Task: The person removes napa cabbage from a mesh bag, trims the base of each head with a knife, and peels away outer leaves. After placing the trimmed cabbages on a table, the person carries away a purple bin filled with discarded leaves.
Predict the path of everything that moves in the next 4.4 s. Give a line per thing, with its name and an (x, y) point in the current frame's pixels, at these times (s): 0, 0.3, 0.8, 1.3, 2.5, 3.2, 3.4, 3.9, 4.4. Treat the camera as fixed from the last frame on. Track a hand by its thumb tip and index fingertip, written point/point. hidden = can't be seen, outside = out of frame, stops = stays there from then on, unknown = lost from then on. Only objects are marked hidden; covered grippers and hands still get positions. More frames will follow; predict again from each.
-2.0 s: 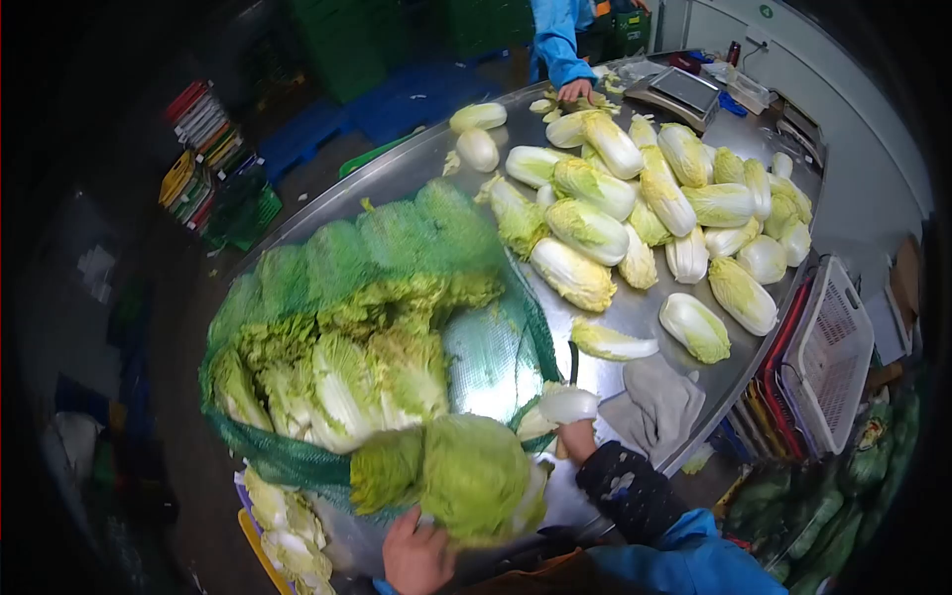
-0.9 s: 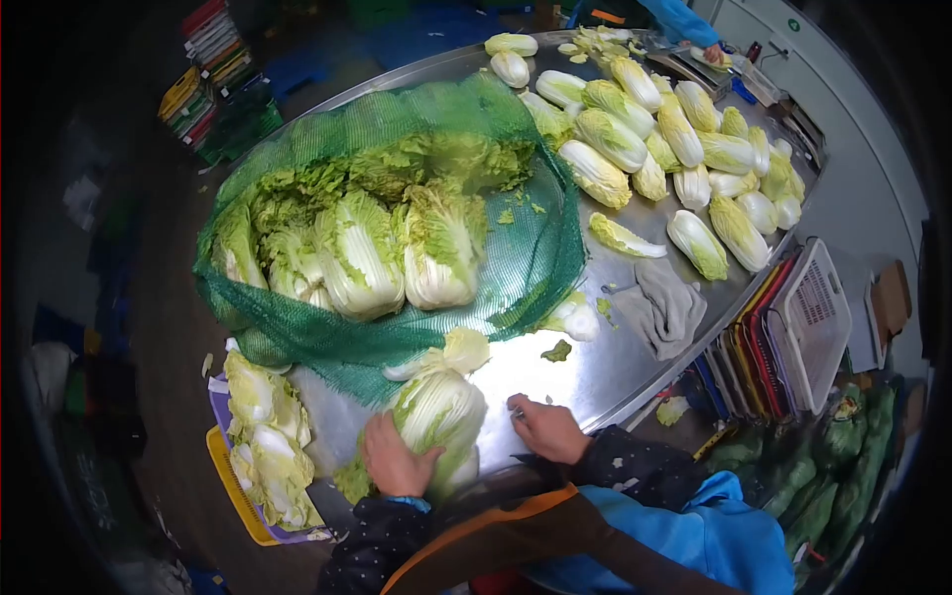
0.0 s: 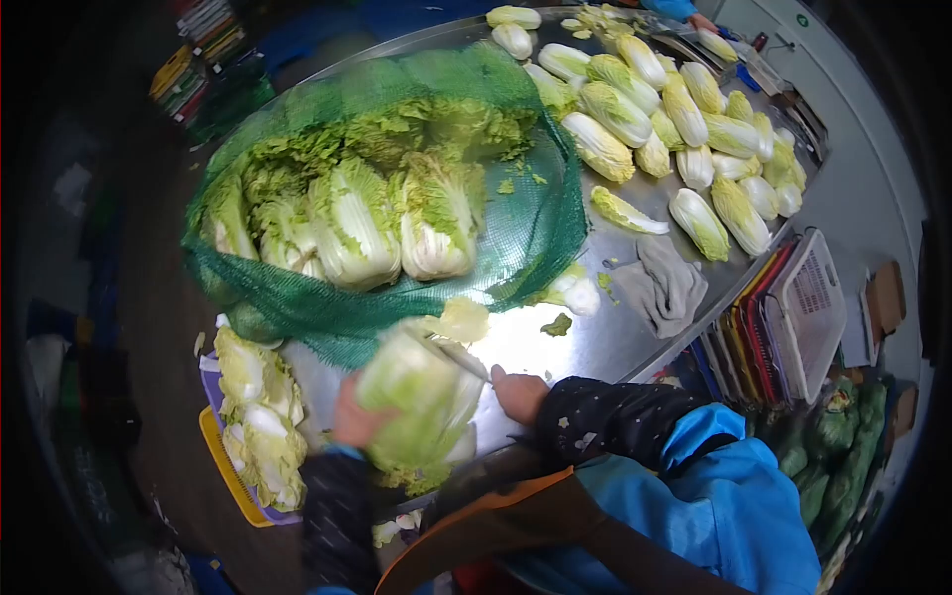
curved knife: (467, 361) (468, 359) (519, 337) (470, 340) (460, 412) (471, 297) (398, 333) (445, 413) (417, 337)
napa cabbage: (415, 396) (331, 352) (339, 364) (368, 400) (419, 429) (294, 403) (332, 361) (377, 371) (364, 361)
left hand: (396, 411)/(359, 373) (393, 394)/(356, 329) (345, 358)/(311, 344) (356, 412)/(346, 396) (387, 380)/(410, 382) (254, 500)/(258, 435) (360, 447)/(302, 393) (315, 432)/(332, 406) (403, 426)/(327, 397)
right hand: (503, 388)/(501, 382) (504, 386)/(505, 381) (532, 368)/(536, 358) (472, 407)/(462, 364) (442, 449)/(432, 396) (441, 408)/(425, 334) (370, 402)/(361, 374) (408, 410)/(391, 360) (401, 409)/(402, 369)

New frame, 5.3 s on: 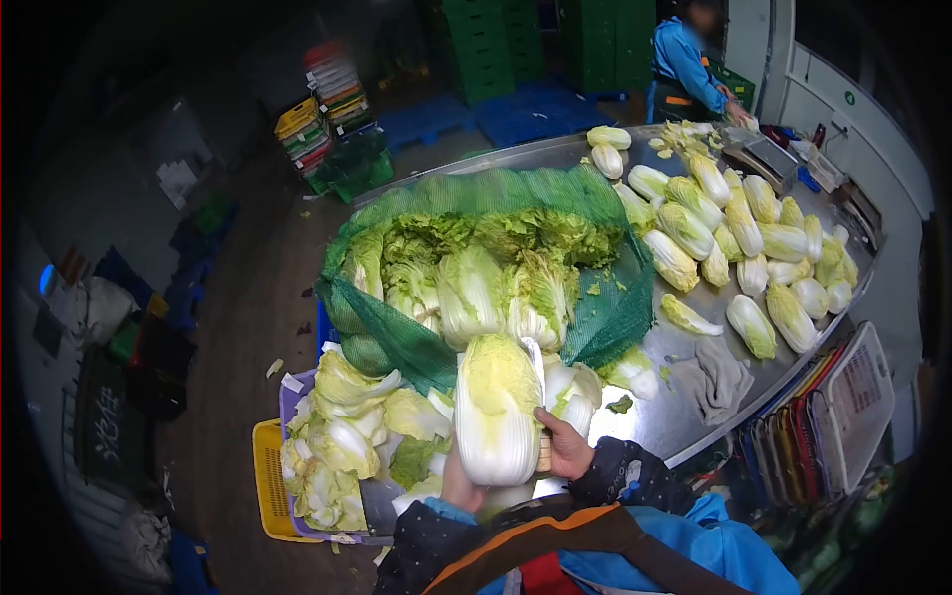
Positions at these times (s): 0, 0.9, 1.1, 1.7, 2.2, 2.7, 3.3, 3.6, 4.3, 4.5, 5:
curved knife: (540, 394) (555, 369) (550, 460) (554, 387) (575, 379) (555, 454) (559, 420) (561, 468) (565, 368) (621, 361) (775, 234)
napa cabbage: (498, 409) (483, 415) (504, 412) (502, 398) (507, 390) (525, 407) (521, 408) (514, 427) (552, 414) (569, 386) (740, 233)
pile of loose cabbage leaves: (562, 399) (562, 399) (562, 399) (562, 399) (562, 399) (562, 399) (562, 399) (562, 399) (562, 399) (534, 438) (537, 389)
left hand: (461, 432)/(485, 421) (462, 410)/(437, 392) (467, 402)/(470, 385) (505, 437)/(473, 418) (490, 434)/(459, 406) (492, 432)/(474, 411) (484, 433)/(481, 420) (431, 425)/(440, 424) (512, 426)/(525, 405) (524, 396)/(504, 350) (568, 436)/(560, 390)
right hand: (533, 411)/(510, 409) (521, 424)/(521, 404) (538, 428)/(516, 425) (518, 438)/(539, 390) (540, 413)/(552, 384) (535, 429)/(527, 418) (522, 442)/(528, 420) (536, 450)/(529, 434) (597, 405)/(552, 413) (614, 417)/(583, 400) (756, 244)/(747, 243)

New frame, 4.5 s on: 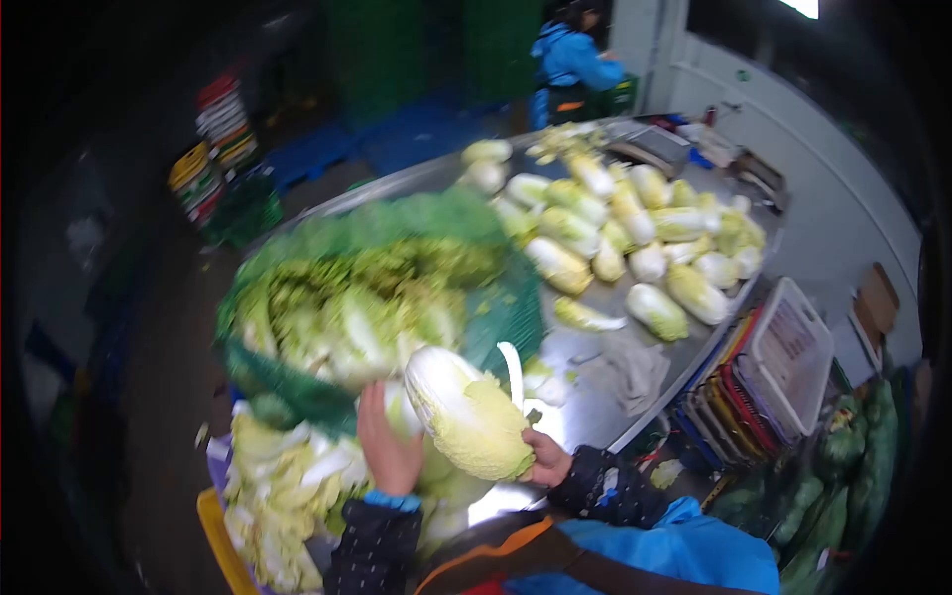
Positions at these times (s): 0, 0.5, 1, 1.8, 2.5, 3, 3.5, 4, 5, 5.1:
curved knife: (515, 379) (665, 219) (535, 272) (410, 346) (489, 333) (474, 375) (495, 464) (443, 446) (463, 445) (464, 443)
napa cabbage: (467, 414) (627, 225) hidden hidden hidden hidden hidden hidden hidden hidden
napa cabbage: (436, 327) (436, 327) (436, 327) (436, 327) (438, 340) (399, 455) (412, 472) (415, 474) (383, 461) (377, 446)
pile of loose cabbage leaves: (434, 476) (435, 426) (407, 461) (248, 496) (256, 513) stops
left hand: (423, 431)/(390, 391) (483, 459)/(462, 416) (480, 471)/(451, 435) (261, 453)/(253, 439) (441, 308)/(403, 302) (373, 505)/(326, 479) (434, 511)/(378, 477) (438, 511)/(384, 479) (370, 473)/(355, 452) (383, 457)/(321, 413)
right hand: (520, 435)/(485, 424) (646, 233)/(636, 233) (518, 323)/(519, 314) (394, 389)/(397, 379) (478, 339)/(471, 340) (461, 411)/(454, 397) (492, 477)/(491, 457) (474, 470)/(473, 457) (493, 468)/(491, 457) (492, 465)/(491, 454)

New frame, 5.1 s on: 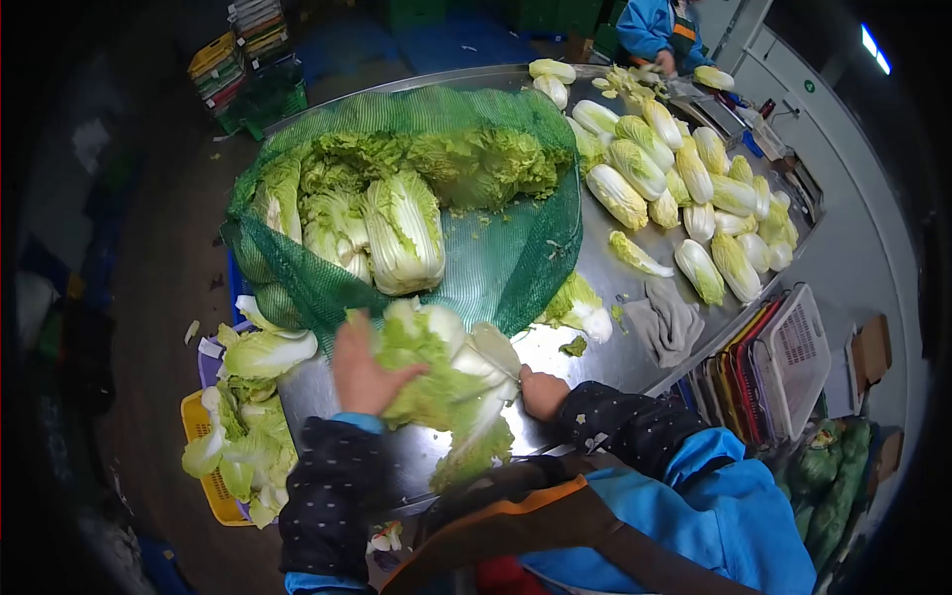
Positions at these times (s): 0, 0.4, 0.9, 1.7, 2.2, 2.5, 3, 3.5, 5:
curved knife: (501, 364) (502, 364) (560, 328) (451, 342) (501, 320) (489, 355) (412, 358) (525, 259) (602, 262)
napa cabbage: (416, 357) (406, 350) (405, 384) (450, 408) (448, 400) (402, 391) (380, 370) (353, 369) (684, 135)
pile of loose cabbage leaves: (476, 421) (476, 421) (476, 421) (476, 421) (476, 421) (476, 421) (476, 421) (476, 421) (303, 420)
left hand: (420, 371)/(354, 311) (462, 353)/(438, 308) (417, 418)/(375, 362) (455, 417)/(435, 383) (469, 435)/(426, 395) (420, 431)/(366, 375) (418, 422)/(370, 351) (300, 371)/(289, 312) (359, 452)/(337, 415)
right hand: (528, 393)/(527, 381) (526, 393)/(527, 382) (556, 374)/(556, 362) (443, 385)/(451, 366) (473, 381)/(485, 333) (472, 389)/(467, 350) (424, 404)/(407, 344) (505, 333)/(495, 282) (583, 309)/(581, 297)

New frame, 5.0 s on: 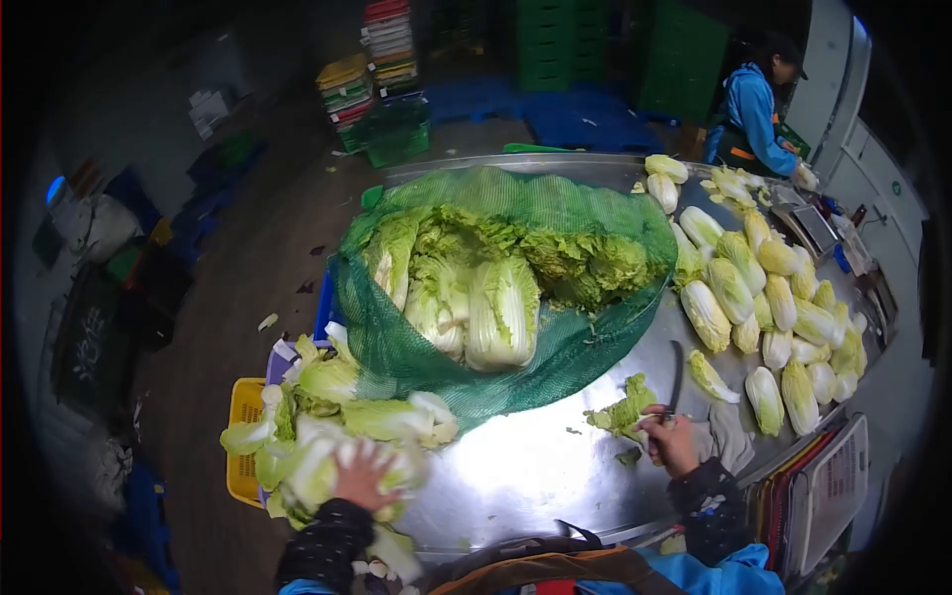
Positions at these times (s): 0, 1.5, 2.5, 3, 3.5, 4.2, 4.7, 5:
curved knife: (674, 387) hidden (548, 476) (532, 460) (540, 473) (542, 479) (572, 446) (514, 373)
napa cabbage: (503, 314) hidden (481, 477) (482, 470) (480, 470) (454, 441) (448, 464) (476, 452)
pile of loose cabbage leaves: (361, 454) (347, 428) stops

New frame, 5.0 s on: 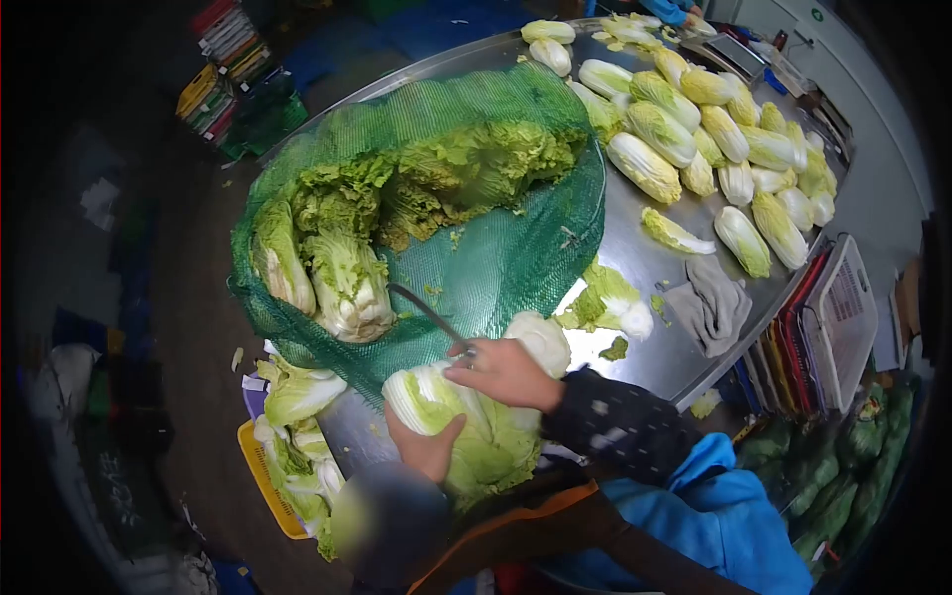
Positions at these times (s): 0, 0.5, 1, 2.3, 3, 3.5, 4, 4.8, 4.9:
curved knife: (437, 320) (533, 396) (548, 394) (586, 396) (507, 429) (508, 443) (532, 365) (440, 372) (447, 385)
napa cabbage: (442, 416) (477, 450) (510, 405) (490, 445) (476, 477) (474, 486) (487, 473) (470, 467) (449, 463)
left hand: (448, 422)/(392, 397) (468, 498)/(427, 441) (490, 457)/(457, 396) (483, 492)/(439, 459) (458, 497)/(412, 455) (428, 473)/(422, 447) (458, 473)/(448, 443) (499, 468)/(418, 454) (474, 462)/(401, 445)
right hand: (451, 375)/(460, 360) (521, 468)/(511, 416) (582, 425)/(581, 410) (591, 413)/(595, 418) (503, 478)/(512, 442) (501, 481)/(523, 451) (509, 425)/(538, 392) (466, 398)/(466, 379) (450, 423)/(445, 404)

